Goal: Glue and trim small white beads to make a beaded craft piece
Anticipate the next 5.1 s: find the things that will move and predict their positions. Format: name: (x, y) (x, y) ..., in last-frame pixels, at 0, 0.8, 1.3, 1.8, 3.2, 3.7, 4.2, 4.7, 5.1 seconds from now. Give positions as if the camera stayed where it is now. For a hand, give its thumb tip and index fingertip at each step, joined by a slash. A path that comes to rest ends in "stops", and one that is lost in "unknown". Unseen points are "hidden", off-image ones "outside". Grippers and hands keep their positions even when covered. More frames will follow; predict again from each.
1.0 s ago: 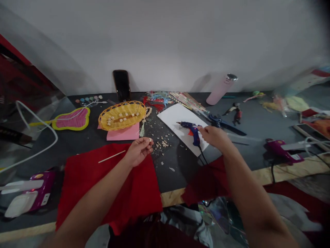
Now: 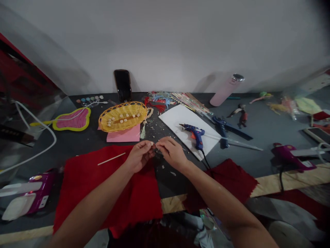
small white beaded craft piece: (154, 145) (153, 146) (154, 147) (155, 148) (156, 152) (156, 152) (156, 149) stops
left hand: (152, 145)/(153, 146) (153, 146)/(153, 149) (153, 147)/(153, 150) (154, 147)/(152, 151) (156, 153)/(153, 154) (156, 151)/(153, 155) (156, 150)/(156, 152) stops
right hand: (160, 145)/(156, 146) (159, 147)/(156, 148) (159, 148)/(156, 149) (159, 150)/(156, 148) (158, 155)/(153, 151) (158, 153)/(154, 151) (159, 152)/(156, 149) (161, 150)/(158, 142) (159, 153)/(156, 149)

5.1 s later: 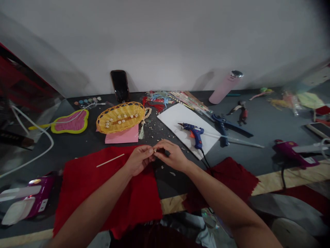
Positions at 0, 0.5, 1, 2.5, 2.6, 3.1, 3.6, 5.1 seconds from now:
blue hot glue gun: (194, 130) (194, 130) (194, 130) (182, 137) (178, 141) (175, 144) stops
small white beaded craft piece: (154, 149) (154, 151) (154, 149) (149, 144) stops
left hand: (153, 149)/(153, 153) (155, 152)/(154, 153) (152, 148)/(153, 151) (148, 146)/(147, 148) stops
right hand: (157, 153)/(153, 150) (156, 155)/(152, 151) (186, 132)/(183, 126) (183, 147)/(177, 147) (182, 149)/(174, 151) (179, 152)/(173, 156) (178, 152)/(175, 158) (177, 154)/(172, 156)

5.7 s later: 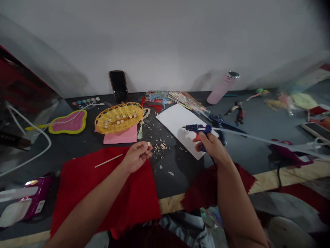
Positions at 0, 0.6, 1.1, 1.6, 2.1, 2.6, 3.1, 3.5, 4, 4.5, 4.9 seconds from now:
blue hot glue gun: (200, 130) (195, 128) stops
right hand: (198, 133)/(196, 138) (197, 128)/(201, 136) (183, 128)/(179, 127) (169, 146)/(165, 147) (165, 144)/(159, 145) (163, 142)/(160, 144) (158, 146)/(156, 148) (158, 148)/(157, 150) (157, 149)/(154, 149) stops

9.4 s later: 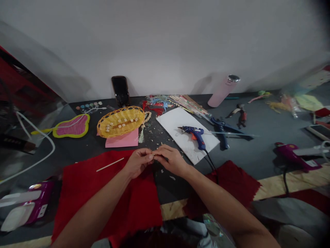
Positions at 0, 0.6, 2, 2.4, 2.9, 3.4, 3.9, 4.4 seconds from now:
blue hot glue gun: (194, 133) (194, 133) (194, 133) (194, 133) (194, 133) (195, 133) (187, 128) (175, 137)
small white beaded craft piece: (153, 156) (151, 152) (151, 149) (152, 149) (152, 149) (153, 150) (148, 147) (145, 144)
left hand: (153, 156)/(152, 156) (150, 151)/(151, 152) (149, 149)/(151, 150) (150, 149)/(152, 151) (150, 150)/(152, 152) (150, 150)/(152, 152) (147, 147)/(148, 149) (144, 145)/(146, 145)
right hand: (156, 157)/(151, 155) (165, 146)/(160, 144) (169, 154)/(168, 155) (173, 151)/(171, 151) (182, 149)/(181, 146) (197, 140)/(201, 141) (187, 140)/(189, 137) (175, 151)/(173, 144)

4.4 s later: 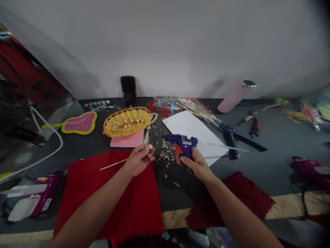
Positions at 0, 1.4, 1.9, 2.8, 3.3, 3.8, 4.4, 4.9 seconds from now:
blue hot glue gun: (183, 143) (177, 149) (177, 149) (177, 149) (177, 149) (194, 136) stops
small white beaded craft piece: (151, 147) (151, 148) (151, 148) (151, 147) (151, 147) (151, 148) (156, 153) (157, 154)
left hand: (150, 148)/(151, 148) (150, 150)/(150, 151) (150, 150)/(150, 151) (149, 149)/(149, 151) (150, 149)/(150, 151) (150, 149)/(150, 151) (154, 154)/(155, 154) (156, 155)/(157, 155)
right hand: (182, 157)/(179, 149) (179, 159)/(176, 157) (180, 159)/(177, 156) (180, 159)/(176, 156) (180, 160)/(176, 156) (194, 142)/(193, 141) (182, 153)/(178, 151) (174, 158)/(171, 158)

